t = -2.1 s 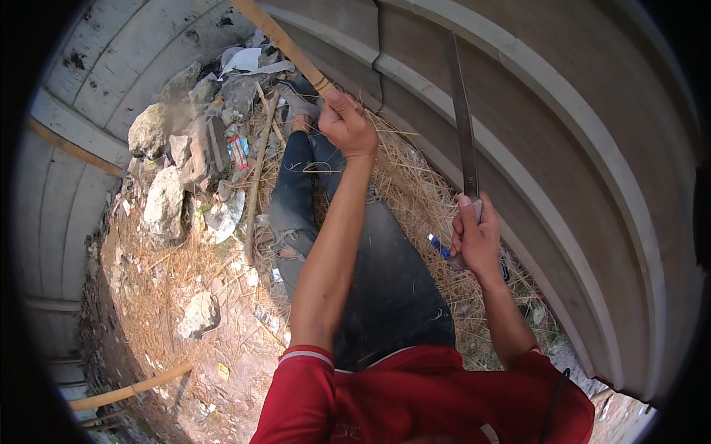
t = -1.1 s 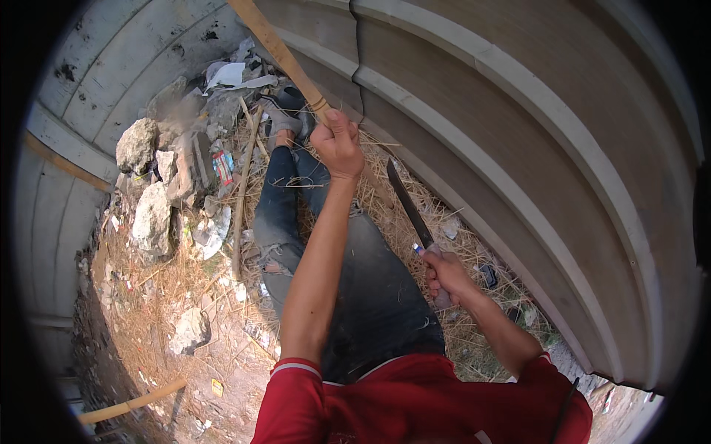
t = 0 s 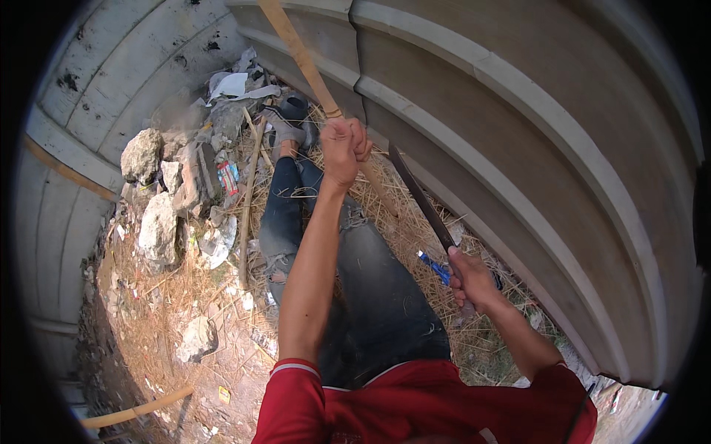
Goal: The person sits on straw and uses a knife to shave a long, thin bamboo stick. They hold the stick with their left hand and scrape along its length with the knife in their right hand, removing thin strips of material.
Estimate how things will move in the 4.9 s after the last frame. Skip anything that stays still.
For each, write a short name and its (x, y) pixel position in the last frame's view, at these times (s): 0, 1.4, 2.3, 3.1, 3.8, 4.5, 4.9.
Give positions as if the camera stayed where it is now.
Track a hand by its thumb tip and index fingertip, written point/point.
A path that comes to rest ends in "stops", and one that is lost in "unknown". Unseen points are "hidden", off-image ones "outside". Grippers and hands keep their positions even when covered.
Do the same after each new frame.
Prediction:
long flat bamboo strip: (332, 112) (310, 114) (294, 116) (274, 133) (240, 149) (262, 235) (311, 233)
machete with a dark blade: (438, 226) (467, 200) (446, 222) (404, 242) (407, 248) (415, 218) (415, 218)
left hand: (332, 112)/(350, 144) (319, 115)/(336, 141) (292, 121)/(320, 148) (267, 139)/(307, 156) (236, 161)/(280, 166) (165, 299)/(196, 289) (234, 284)/(244, 276)
right hand: (453, 248)/(452, 274) (447, 263)/(439, 266) (448, 256)/(445, 272) (410, 266)/(418, 275) (415, 272)/(423, 279) (420, 208)/(411, 209) (364, 156)/(360, 154)

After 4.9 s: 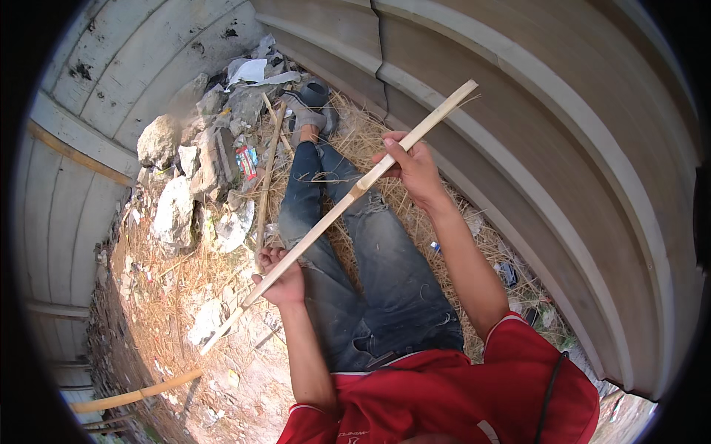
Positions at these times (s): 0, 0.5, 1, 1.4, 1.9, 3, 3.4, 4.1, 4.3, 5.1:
long flat bamboo strip: (331, 216) (356, 237) (350, 258) (344, 261) (343, 265) (346, 262) (355, 260) (353, 252) (353, 262) (346, 234)
blue utility knife: (435, 248) (435, 248) (435, 248) (449, 242) (434, 267) (480, 231) (422, 258) (367, 261) (380, 203) (352, 235)
left hand: (251, 266)/(261, 258) (359, 241)/(349, 233) (355, 265)/(350, 255) (346, 270)/(342, 257) (345, 274)/(340, 262) (348, 271)/(344, 260) (354, 270)/(352, 258) (355, 266)/(348, 253) (354, 273)/(348, 262) (345, 244)/(357, 243)
right hand: (388, 140)/(383, 138) (360, 183)/(358, 180) (445, 253)/(448, 244) (454, 245)/(461, 231) (455, 266)/(450, 244) (492, 231)/(492, 218) (437, 231)/(422, 243) (364, 264)/(384, 262) (374, 206)/(391, 209) (359, 227)/(378, 223)

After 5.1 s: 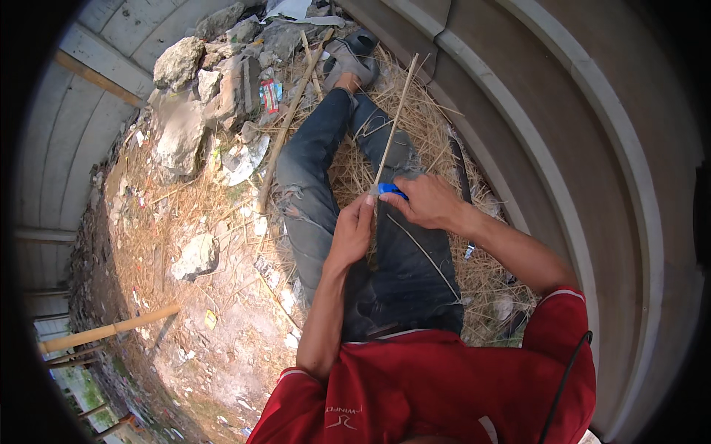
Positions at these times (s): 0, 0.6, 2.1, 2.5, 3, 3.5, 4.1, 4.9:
long flat bamboo strip: (374, 189) (372, 175) (357, 178) (373, 161) (321, 140) (334, 58) (372, 110) (343, 100)
blue utility knife: (392, 191) (435, 152) (471, 175) (486, 7) (422, 27) (368, 53) (415, 27) (360, 102)
left hand: (372, 199)/(382, 202) (370, 184)/(377, 186) (363, 191)/(361, 176) (378, 182)/(367, 150) (322, 153)/(321, 130) (338, 58)/(341, 51) (376, 118)/(367, 105) (337, 112)/(348, 102)
right hand: (391, 185)/(408, 185) (423, 154)/(439, 166) (455, 184)/(464, 175) (439, 13)/(470, 21) unknown

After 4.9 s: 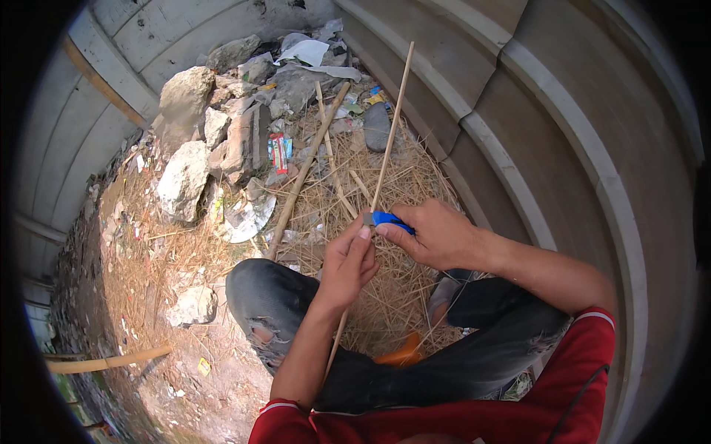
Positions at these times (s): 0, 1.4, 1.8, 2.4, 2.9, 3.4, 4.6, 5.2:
long flat bamboo strip: (371, 211) (369, 222) (401, 251) (370, 247) (365, 230) (391, 232) (365, 236) (364, 231)
blue utility knife: (391, 221) (395, 207) (473, 120) (501, 110) (390, 206) (437, 138) (411, 216) (394, 222)
left hand: (366, 230)/(375, 210) (376, 239)/(365, 216) (399, 265)/(395, 240) (374, 261)/(376, 233) (371, 244)/(365, 219) (393, 252)/(384, 230) (379, 250)/(377, 235) (373, 245)/(374, 231)
right hand: (384, 228)/(403, 227) (390, 218)/(404, 211) (462, 118)/(474, 134) (494, 111)/(506, 134) (385, 220)/(405, 213) (428, 141)/(446, 149) (398, 235)/(435, 218) (390, 231)/(410, 223)

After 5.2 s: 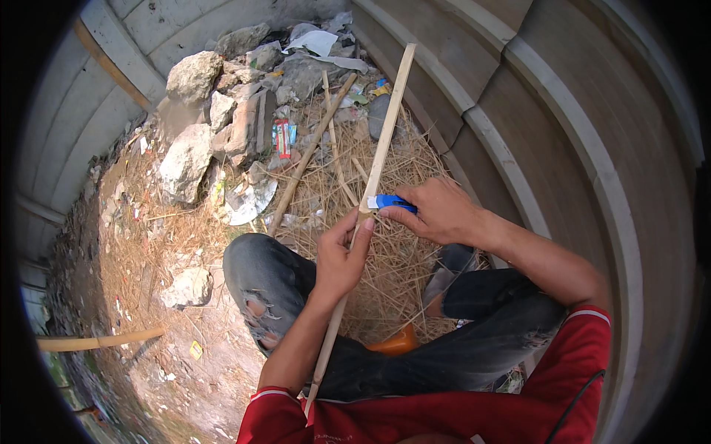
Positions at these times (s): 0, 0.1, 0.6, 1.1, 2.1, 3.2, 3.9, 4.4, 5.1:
long flat bamboo strip: (364, 211) (372, 216) (404, 241) (382, 222) (380, 223) (397, 269) (370, 190) (378, 207) (377, 225)
blue utility knife: (394, 202) (415, 158) (533, 92) (486, 109) (430, 137) (494, 104) (439, 144) (423, 132) (496, 122)
left hand: (373, 224)/(374, 212) (377, 233)/(377, 218) (404, 251)/(402, 234) (385, 237)/(387, 226) (385, 235)/(382, 213) (397, 282)/(396, 259) (371, 199)/(370, 175) (382, 215)/(379, 195) (376, 236)/(387, 219)
right hand: (390, 210)/(409, 205) (410, 161)/(428, 166) (513, 94)/(519, 119) (480, 113)/(492, 137) (422, 150)/(438, 153) (490, 99)/(504, 122) (425, 154)/(440, 162) (418, 136)/(435, 148) (492, 113)/(501, 137)

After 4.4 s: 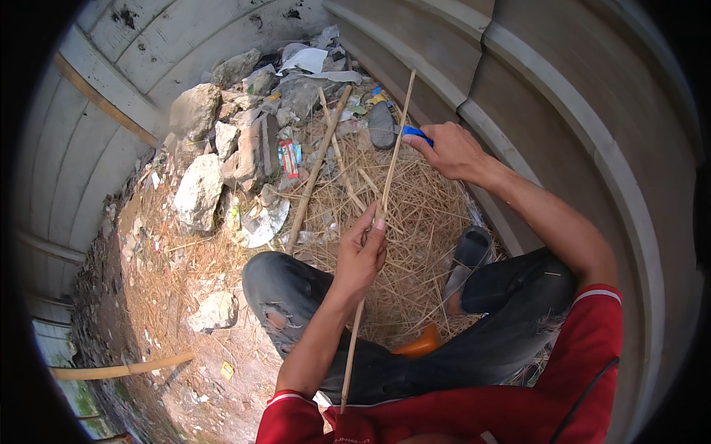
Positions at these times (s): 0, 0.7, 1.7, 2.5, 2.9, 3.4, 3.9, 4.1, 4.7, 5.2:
long flat bamboo strip: (382, 214) (383, 232) (400, 228) (386, 237) (373, 229) (384, 233) (389, 234) (396, 237) (389, 244) (373, 225)
blue utility knife: (417, 134) (490, 112) (435, 143) (447, 118) (421, 163) (434, 132) (451, 109) (468, 92) (484, 104) (405, 209)
left hand: (385, 221)/(383, 202) (382, 242)/(392, 225) (402, 235)/(401, 210) (391, 240)/(385, 217) (381, 236)/(375, 214) (390, 238)/(385, 213) (395, 244)/(389, 220) (400, 251)/(398, 230) (392, 252)/(402, 225) (373, 234)/(384, 211)
right hand: (412, 140)/(432, 148) (485, 104)/(499, 127) (410, 166)/(420, 163) (432, 133)/(447, 142) (409, 181)/(433, 179) (420, 155)/(444, 156) (435, 115)/(457, 128) (463, 86)/(483, 109) (460, 97)/(455, 114) (396, 215)/(420, 213)

